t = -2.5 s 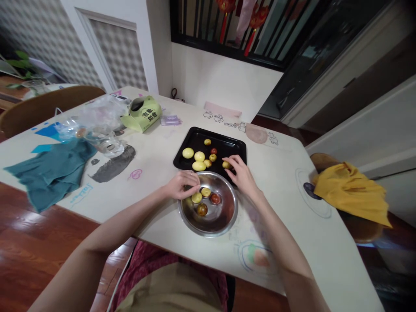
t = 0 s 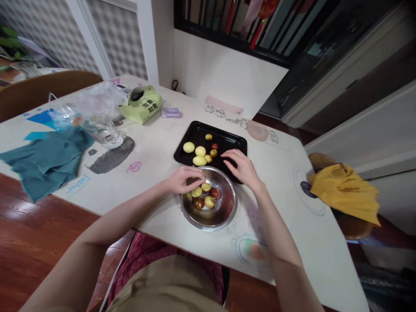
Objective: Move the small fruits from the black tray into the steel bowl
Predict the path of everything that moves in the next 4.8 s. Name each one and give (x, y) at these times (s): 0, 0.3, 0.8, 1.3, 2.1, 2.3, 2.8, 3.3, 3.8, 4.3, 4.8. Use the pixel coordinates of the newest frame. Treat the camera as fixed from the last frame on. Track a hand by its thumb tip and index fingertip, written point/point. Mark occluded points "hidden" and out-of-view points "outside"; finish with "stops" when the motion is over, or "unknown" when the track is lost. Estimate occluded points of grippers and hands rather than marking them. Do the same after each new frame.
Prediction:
small yellow spotted fruit: (213, 153) (213, 153) (218, 159) (223, 195) (215, 201) (216, 201) (219, 200) stops
small red fruit: (215, 146) (215, 146) (215, 146) (215, 146) (215, 146) (215, 146) (215, 146) (215, 146) (222, 164) (209, 209) (212, 206)
left hand: (204, 183)/(205, 186) (204, 184)/(205, 187) (204, 185)/(205, 188) (203, 186)/(207, 191) (204, 186)/(207, 190) (203, 186)/(207, 190) (201, 158)/(205, 157) (214, 150)/(218, 147) (220, 169)/(225, 163) (206, 210)/(213, 209) (206, 206)/(214, 204)
right hand: (224, 162)/(219, 158) (219, 158)/(210, 151) (219, 161)/(213, 158) (223, 198)/(218, 195) (215, 205)/(211, 200) (216, 203)/(213, 198) (234, 198)/(226, 195) (233, 200)/(224, 198) stops

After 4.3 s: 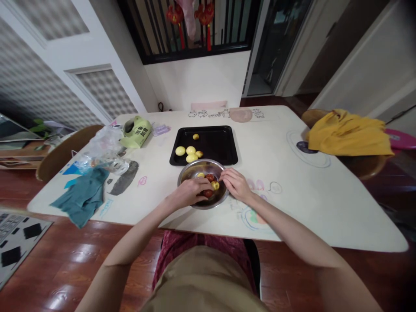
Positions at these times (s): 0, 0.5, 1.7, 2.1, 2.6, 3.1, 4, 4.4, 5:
small yellow-green fruit: (196, 136) (196, 136) (197, 136) (198, 147) (201, 189) (205, 196) stops
left hand: (207, 196)/(213, 193) (208, 194)/(214, 189) (196, 141)/(200, 137) (202, 152)/(203, 145) (205, 195)/(206, 186) (205, 200)/(208, 195) (194, 160)/(197, 161) (192, 161)/(195, 163) (189, 171)/(196, 174)
right hand: (224, 179)/(218, 183) (223, 179)/(218, 183) (224, 180)/(219, 184) (224, 180)/(218, 184) (224, 180)/(218, 184) (223, 181)/(217, 184) (225, 175)/(217, 178) (206, 156)/(202, 153) (201, 160)/(195, 156)

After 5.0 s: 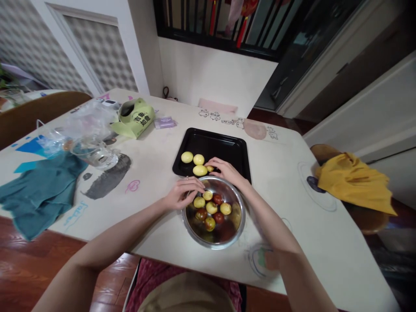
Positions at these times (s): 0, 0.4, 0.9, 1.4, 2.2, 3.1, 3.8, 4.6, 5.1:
small yellow-brown fruit: (209, 168) (224, 174) (215, 193) (212, 195) (213, 194) (213, 194) hidden hidden hidden
larger pale yellow fruit: (199, 159) (199, 159) (199, 159) (199, 159) (199, 159) (212, 163) (215, 195) (214, 201) (216, 201)
left hand: (199, 193)/(206, 196) (198, 194)/(206, 198) (198, 196)/(206, 199) (198, 196)/(206, 199) (197, 193)/(205, 196) (197, 201)/(205, 201) (198, 200)/(204, 203) (198, 201)/(204, 203) (194, 188)/(203, 188)
right hand: (209, 173)/(203, 167) (223, 180)/(218, 171) (218, 194)/(208, 190) (216, 194)/(207, 195) (213, 168)/(203, 162) (211, 169)/(208, 161) (217, 199)/(207, 190) (216, 206)/(206, 197) (218, 206)/(206, 195)

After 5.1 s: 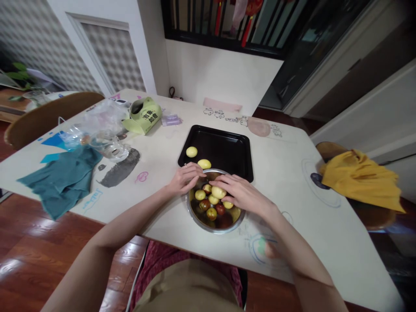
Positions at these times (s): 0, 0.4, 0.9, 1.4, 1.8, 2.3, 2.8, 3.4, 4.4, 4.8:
larger oval yellow fruit: (204, 164) (204, 164) (206, 164) (203, 159) (214, 187) (207, 198) stops
larger round yellow fruit: (192, 152) (192, 152) (192, 152) (192, 152) (192, 152) (192, 152) (192, 152) (192, 153) (213, 176) (221, 194)
left hand: (198, 178)/(207, 178) (197, 168)/(206, 163) (207, 168)/(213, 163) (207, 166)/(206, 153) (213, 201)/(215, 175) (200, 175)/(211, 174) (200, 174)/(212, 179) (191, 159)/(194, 150) (215, 190)/(218, 172) (216, 208)/(224, 194)
right hand: (220, 197)/(209, 186) (224, 198)/(211, 184) (227, 198)/(215, 183) (227, 191)/(219, 175) (218, 193)/(206, 184) (210, 202)/(200, 195) (208, 204)/(196, 195) (213, 202)/(203, 187) (219, 186)/(218, 167) (218, 201)/(219, 185)

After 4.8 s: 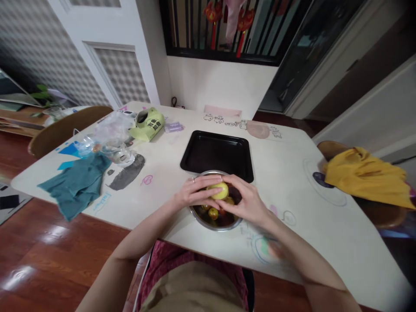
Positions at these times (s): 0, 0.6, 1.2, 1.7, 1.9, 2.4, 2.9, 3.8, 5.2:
larger round yellow fruit: (220, 191) (221, 208) (220, 205) (220, 204) (220, 205) (220, 205) (220, 205) (220, 205) (224, 213)
left hand: (216, 205)/(222, 190) (210, 189)/(222, 185) (217, 191)/(227, 186) (218, 193)/(227, 189) (219, 193)/(227, 190) (217, 192)/(225, 189) (205, 201)/(205, 190) (206, 203)/(213, 192) (210, 212)/(219, 194)
right hand: (217, 198)/(217, 182) (227, 212)/(217, 206) (228, 204)/(217, 206) (229, 205)/(217, 200) (229, 206)/(217, 201) (236, 198)/(224, 193) (238, 197)/(227, 191) (231, 198)/(223, 192) (225, 210)/(229, 204)

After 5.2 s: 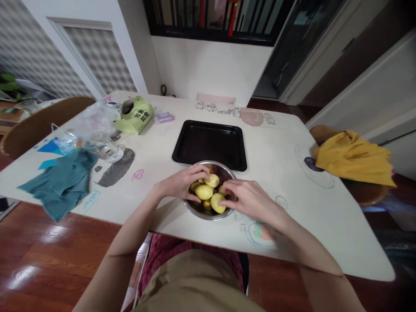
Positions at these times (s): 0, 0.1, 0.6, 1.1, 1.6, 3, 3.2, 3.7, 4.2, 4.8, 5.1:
steel bowl: (210, 191) (210, 191) (210, 191) (210, 191) (210, 191) (210, 190) (211, 189) (219, 151) (215, 143) (220, 137) (226, 136)
small yellow-green fruit: (207, 205) (207, 205) (207, 205) (207, 205) (207, 205) (208, 204) (210, 204) (221, 164) hidden hidden hidden
larger pale yellow fruit: (212, 180) (212, 180) (209, 178) (210, 179) (210, 179) (209, 178) (209, 178) (211, 148) (200, 144) (196, 144) (196, 144)
larger oval yellow fruit: (203, 192) (204, 192) (203, 190) (204, 191) (204, 191) (203, 191) (204, 191) (207, 160) (205, 152) stops
larger round yellow fruit: (218, 203) (219, 202) (219, 189) (219, 189) (219, 190) (220, 188) (221, 188) (224, 148) (210, 141) (208, 148) (211, 158)
left hand: (204, 203)/(212, 185) (206, 204)/(217, 187) (211, 204)/(214, 188) (212, 210)/(219, 179) (208, 210)/(221, 171) (201, 207)/(205, 179) (208, 206)/(210, 177) (213, 165)/(212, 143) (202, 158)/(204, 144) stops
right hand: (219, 199)/(223, 194) (218, 209)/(221, 196) (220, 198)/(215, 184) (219, 198)/(217, 182) (221, 197)/(219, 180) (223, 196)/(223, 199) (227, 197)/(224, 197) (235, 153)/(230, 155) (228, 136)/(226, 144) (232, 128)/(232, 135) (237, 125)/(237, 129)

